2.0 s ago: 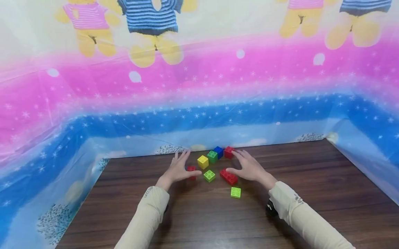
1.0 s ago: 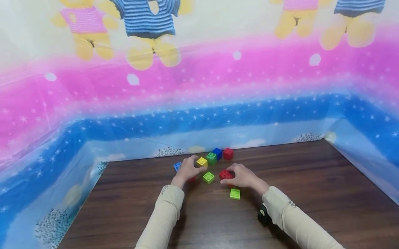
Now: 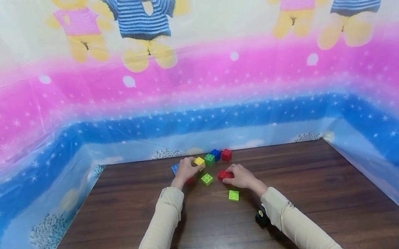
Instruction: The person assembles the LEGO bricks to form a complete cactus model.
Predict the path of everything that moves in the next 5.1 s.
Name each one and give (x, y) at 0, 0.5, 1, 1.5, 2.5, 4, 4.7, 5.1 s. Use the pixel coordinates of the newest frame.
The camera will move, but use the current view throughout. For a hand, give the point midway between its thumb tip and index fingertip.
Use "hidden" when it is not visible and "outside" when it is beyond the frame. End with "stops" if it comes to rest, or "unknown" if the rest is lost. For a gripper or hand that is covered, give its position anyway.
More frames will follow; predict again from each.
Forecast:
yellow square brick: (199, 163) (197, 159) (203, 160) (210, 174) (216, 184) (216, 188) stops
long red brick: (226, 177) (226, 172) (228, 168) (227, 161) (224, 167) (220, 179) stops
left hand: (197, 161) (195, 156) (201, 158) (206, 171) (212, 180) stops
right hand: (220, 174) (221, 169) (222, 165) (220, 160) (216, 165) (212, 175) stops

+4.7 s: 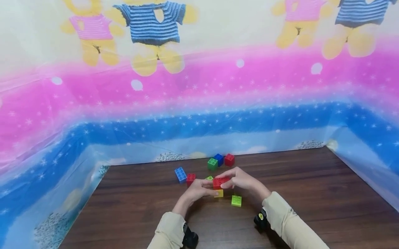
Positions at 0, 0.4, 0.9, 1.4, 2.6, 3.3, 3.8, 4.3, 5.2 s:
lime green square brick: (209, 178) (209, 178) (209, 178) (209, 178) (209, 178) (208, 180) (210, 177) (212, 173) (214, 171)
left hand: (214, 184) (214, 186) (213, 185) (213, 186) (207, 173) (206, 178) (208, 175) (209, 172) (210, 170)

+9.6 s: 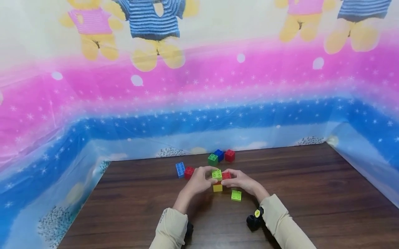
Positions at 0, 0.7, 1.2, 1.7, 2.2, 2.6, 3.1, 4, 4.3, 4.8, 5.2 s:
left hand: (214, 172) (214, 173) (214, 173) (214, 172) (212, 172) (205, 168) (190, 158) (177, 165) stops

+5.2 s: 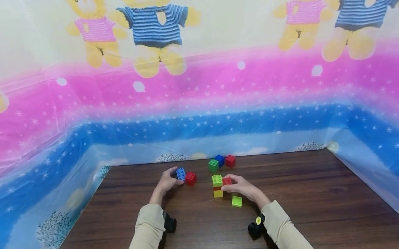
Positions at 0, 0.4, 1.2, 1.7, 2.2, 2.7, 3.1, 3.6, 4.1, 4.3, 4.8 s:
long light blue brick: (181, 174) (180, 175) (179, 170) (181, 167) (186, 167) (189, 167) (191, 167) (196, 169) (201, 174) (204, 175) (205, 177)
left hand: (177, 172) (176, 172) (175, 166) (177, 164) (181, 164) (184, 163) (186, 163) (190, 164) (196, 167) (198, 169) (202, 169)

